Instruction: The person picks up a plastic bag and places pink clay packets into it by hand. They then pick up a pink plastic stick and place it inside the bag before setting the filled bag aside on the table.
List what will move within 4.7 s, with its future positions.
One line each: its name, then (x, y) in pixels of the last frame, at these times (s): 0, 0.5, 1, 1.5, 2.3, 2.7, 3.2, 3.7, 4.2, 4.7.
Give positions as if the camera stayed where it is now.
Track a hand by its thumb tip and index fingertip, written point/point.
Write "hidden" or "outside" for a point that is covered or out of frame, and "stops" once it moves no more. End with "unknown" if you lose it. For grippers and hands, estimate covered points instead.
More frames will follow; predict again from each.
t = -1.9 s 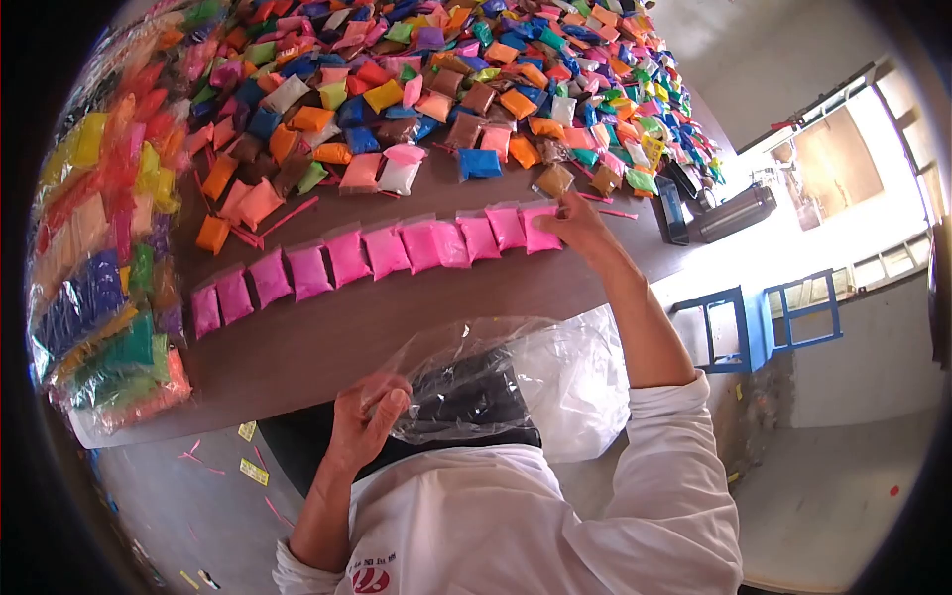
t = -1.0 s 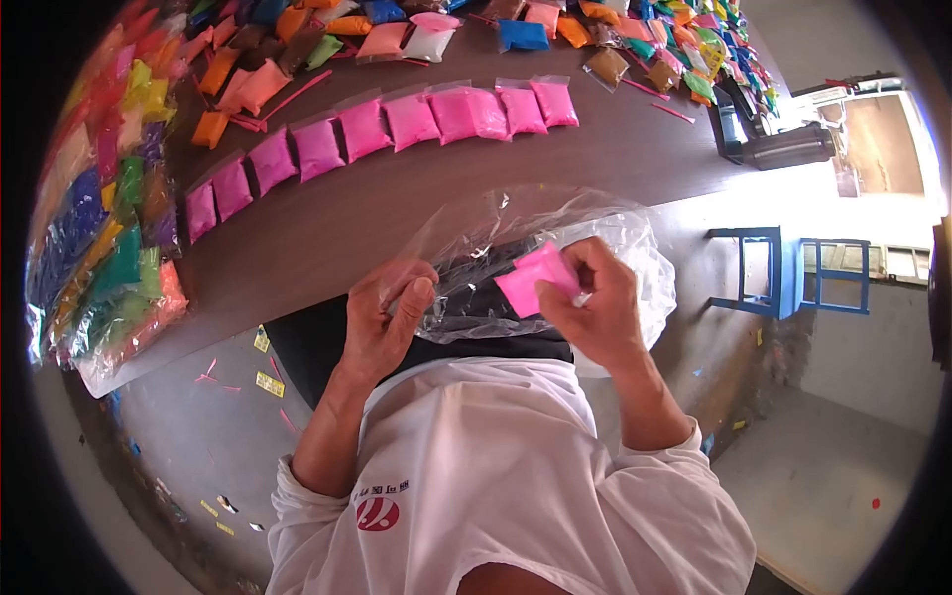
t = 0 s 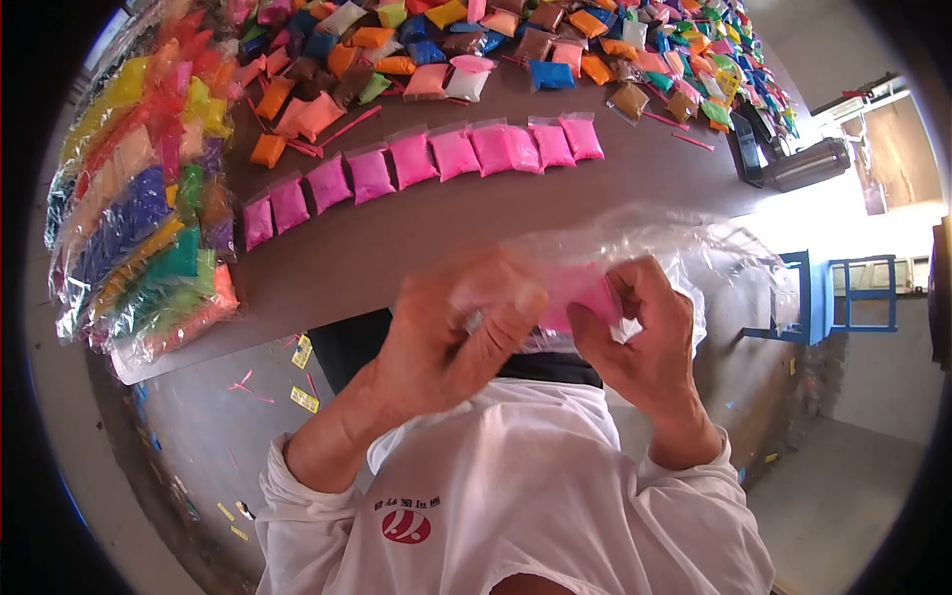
clear plastic bag: (625, 275) (527, 206) (557, 209) (583, 234) (577, 213) (560, 218) (566, 222) (570, 179) (561, 179) (567, 187)
pink clay packets: (573, 297) (490, 229) (510, 231) (496, 243) (517, 236) (509, 235) (510, 233) (514, 234) (486, 248) (475, 238)
left hand: (529, 290)/(528, 309) (390, 216)/(420, 223) (428, 250)/(418, 240) (455, 240)/(448, 255) (432, 214)/(436, 242) (446, 255)/(430, 254) (466, 291)/(449, 283) (468, 278)/(461, 257) stops
right hand: (578, 313)/(604, 291) (498, 227)/(521, 217) (521, 221)/(531, 208) (496, 251)/(497, 217) (515, 215)/(507, 216) (513, 204)/(494, 230) (516, 201)/(498, 218) (520, 227)/(518, 230) (502, 279)/(504, 256) (478, 258)/(498, 236)

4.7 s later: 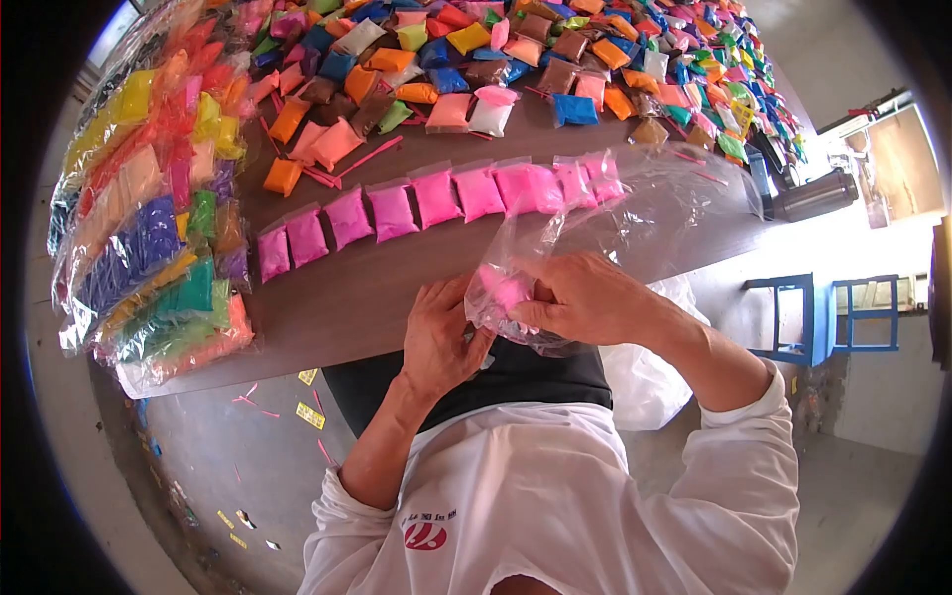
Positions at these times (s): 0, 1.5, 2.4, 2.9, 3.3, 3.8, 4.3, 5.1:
clear plastic bag: (595, 238) (571, 213) (557, 212) (550, 208) (551, 204) (553, 201) (549, 209) (549, 209)
pink clay packets: (504, 289) (505, 296) (492, 284) (482, 282) stops
left hand: (498, 326)/(489, 302) (489, 311)/(479, 311) (487, 309)/(465, 308) (486, 319)/(467, 317) (484, 316)/(466, 313) (485, 315)/(463, 316) (485, 310)/(478, 295) (485, 313)/(475, 294)
right hand: (508, 312)/(525, 286) (501, 299)/(527, 294) (504, 297)/(511, 287) (488, 285)/(510, 285) (493, 285)/(513, 284) (515, 268)/(532, 267) (651, 136)/(645, 115) (604, 175)/(592, 154)

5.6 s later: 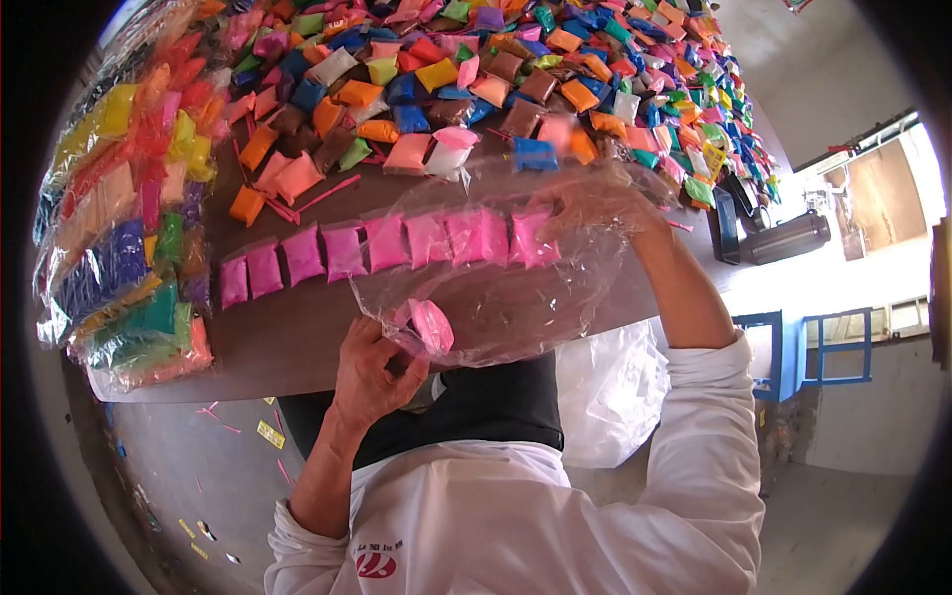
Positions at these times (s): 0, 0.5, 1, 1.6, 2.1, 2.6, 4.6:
clear plastic bag: (491, 268) (499, 262) (494, 268) (507, 260) (500, 277) (499, 270) (515, 296)
pink clay packet: (535, 235) (624, 203) (673, 270) (471, 292) (477, 327) (477, 319) (483, 322)
pink clay packet: (527, 244) (616, 212) (653, 297) (453, 297) (453, 327) (457, 321) (461, 321)
left hand: (429, 359)/(416, 343) (427, 355)/(421, 338) (426, 357)/(417, 343) (424, 361)/(401, 362) stops
right hand: (541, 246)/(534, 206) (613, 211)/(623, 179) (655, 288)/(691, 232) (455, 313)/(481, 276) (483, 332)/(469, 294) (483, 315)/(496, 307) (491, 235)/(470, 195)

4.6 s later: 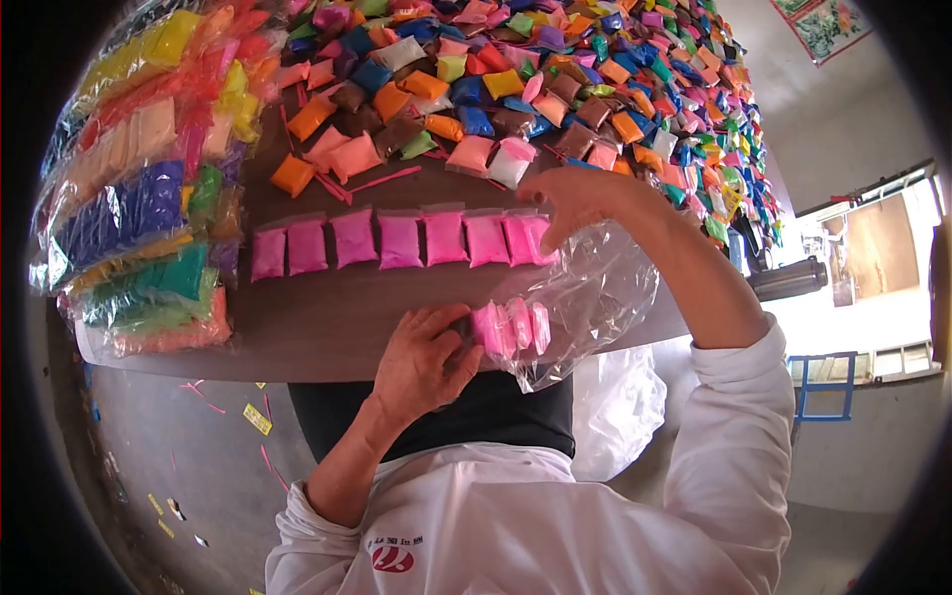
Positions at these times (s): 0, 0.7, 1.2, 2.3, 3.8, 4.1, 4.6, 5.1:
pink clay packets: (531, 239) (546, 171) (643, 296) (563, 311) (567, 323) stops
right hand: (548, 246)/(527, 205) (547, 198)/(554, 154) (631, 303)/(653, 286) (556, 299)/(586, 298) (576, 355)/(582, 308) (617, 299)/(614, 264) (517, 217)/(513, 178) (504, 251)/(498, 217)

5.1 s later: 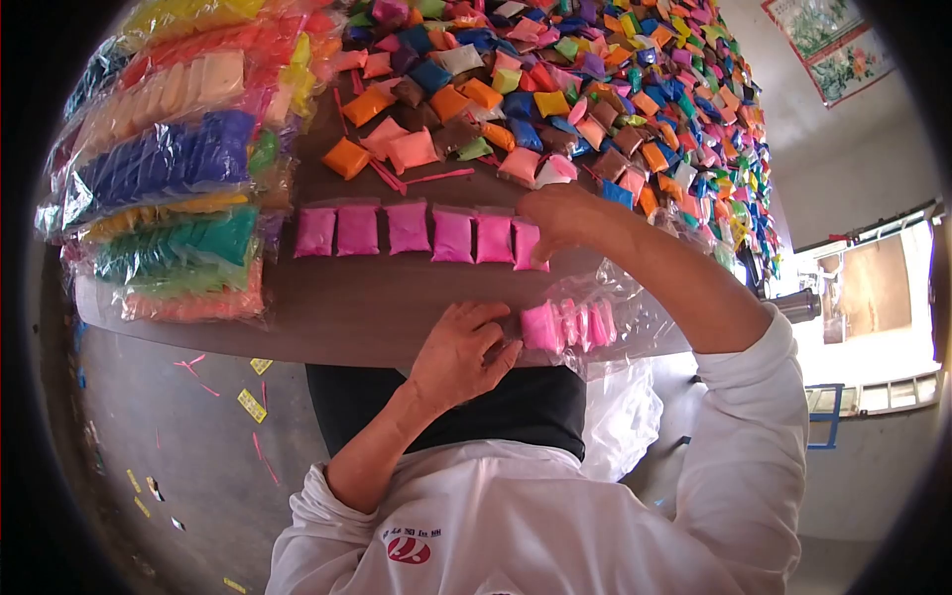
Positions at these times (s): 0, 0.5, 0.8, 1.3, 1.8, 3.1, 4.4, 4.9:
pink clay packet: (530, 244) (505, 235) (501, 235) (566, 164) (701, 307) (632, 322) stops
pink clay packet: (494, 238) (494, 238) (493, 244) (548, 180) (693, 321) (621, 322) stops
pink clay packet: (452, 235) (452, 235) (452, 235) (452, 235) (452, 235) (452, 235) (419, 222) (462, 191)
pink clay packet: (408, 228) (408, 228) (408, 228) (408, 228) (408, 228) (408, 228) (408, 230) (453, 205)
right hand: (545, 257)/(540, 226) (519, 244)/(534, 213) (509, 246)/(501, 206) (582, 211)/(579, 157) (700, 326)/(710, 282) (669, 296)/(665, 289) (435, 230)/(429, 198) (484, 214)/(471, 176)

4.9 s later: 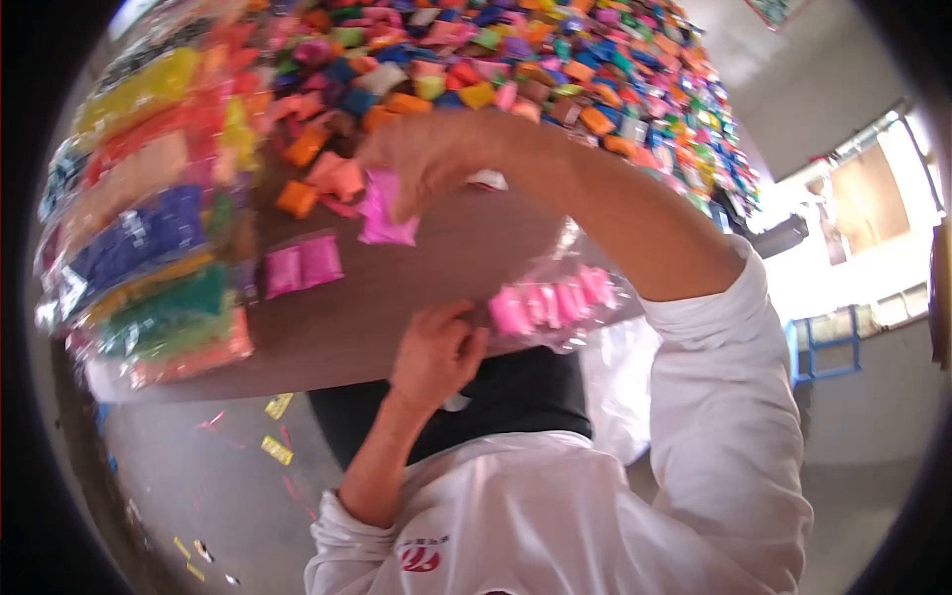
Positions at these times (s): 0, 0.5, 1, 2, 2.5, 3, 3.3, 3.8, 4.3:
pink clay packet: (390, 202) (655, 237) (626, 259) (626, 269) stops
pink clay packet: (385, 217) (646, 253) (620, 266) (616, 277) stops
pink clay packet: (318, 260) (318, 260) (318, 260) (318, 260) (318, 260) (319, 263) (302, 258) (285, 278) (324, 411)
pink clay packet: (283, 271) (283, 271) (283, 271) (283, 271) (283, 271) (283, 271) (283, 271) (276, 287) (316, 415)
left hand: (480, 335)/(464, 340) (480, 334)/(467, 336) (481, 330)/(467, 335) (478, 332)/(466, 336) (480, 335)/(464, 343) (478, 340)/(472, 332) (477, 342)/(467, 338) (480, 351)/(476, 312) (480, 338)/(468, 341)
right hand: (410, 218)/(395, 186) (663, 259)/(658, 221) (638, 267)/(637, 248) (640, 227)/(640, 224) (324, 211)/(318, 207) (333, 270)/(331, 241) (313, 268)/(318, 233) (286, 280)/(257, 250) (347, 411)/(328, 372)

